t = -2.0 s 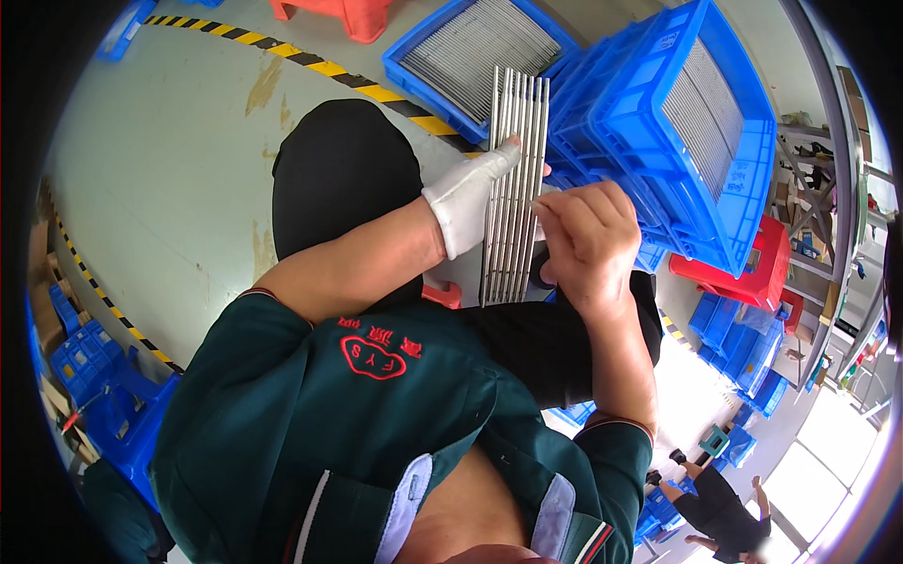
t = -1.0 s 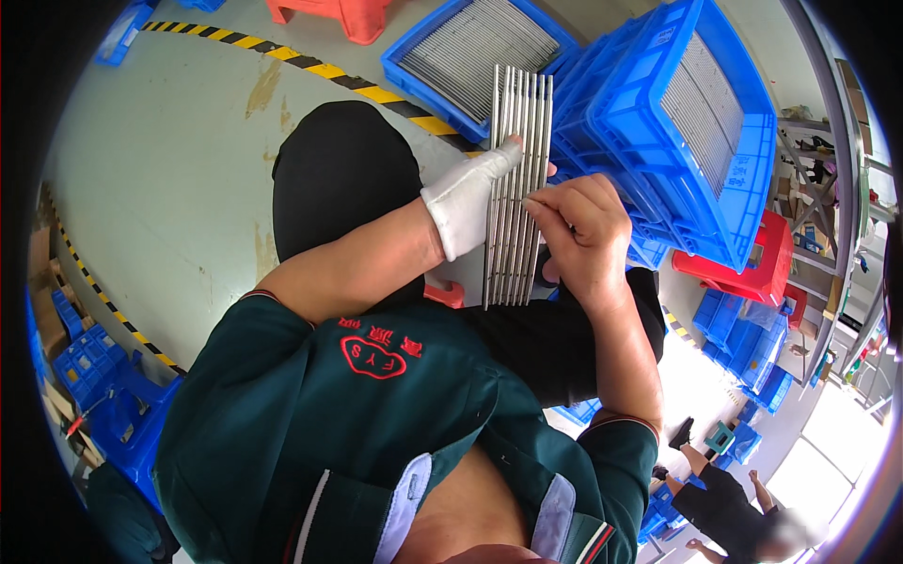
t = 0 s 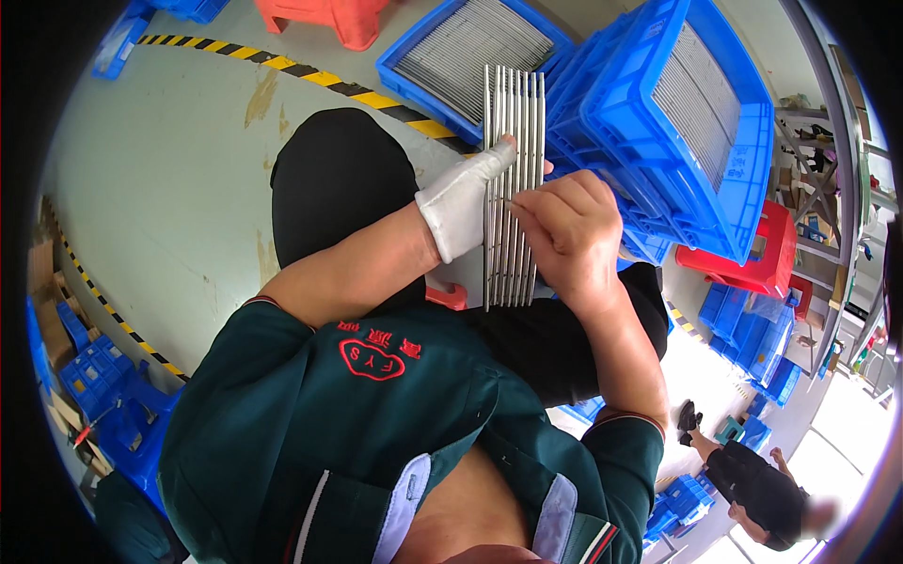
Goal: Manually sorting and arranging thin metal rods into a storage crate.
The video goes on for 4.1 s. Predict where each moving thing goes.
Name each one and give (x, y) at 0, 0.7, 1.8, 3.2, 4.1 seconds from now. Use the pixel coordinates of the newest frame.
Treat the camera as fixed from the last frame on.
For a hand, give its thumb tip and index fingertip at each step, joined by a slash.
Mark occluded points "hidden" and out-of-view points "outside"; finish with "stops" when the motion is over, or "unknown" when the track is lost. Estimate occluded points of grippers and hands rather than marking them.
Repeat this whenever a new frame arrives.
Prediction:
bundle of thin metal rods: (512, 183) (510, 184) (505, 186) (484, 170) (476, 167)
left hand: (504, 139)/(545, 163) (499, 135)/(541, 158) (497, 137)/(536, 158) (500, 148)/(514, 138) (498, 149)/(506, 136)
right hand: (525, 207)/(529, 200) (525, 204)/(529, 195) (509, 210)/(514, 202) (539, 225)/(542, 219) (527, 221)/(529, 216)

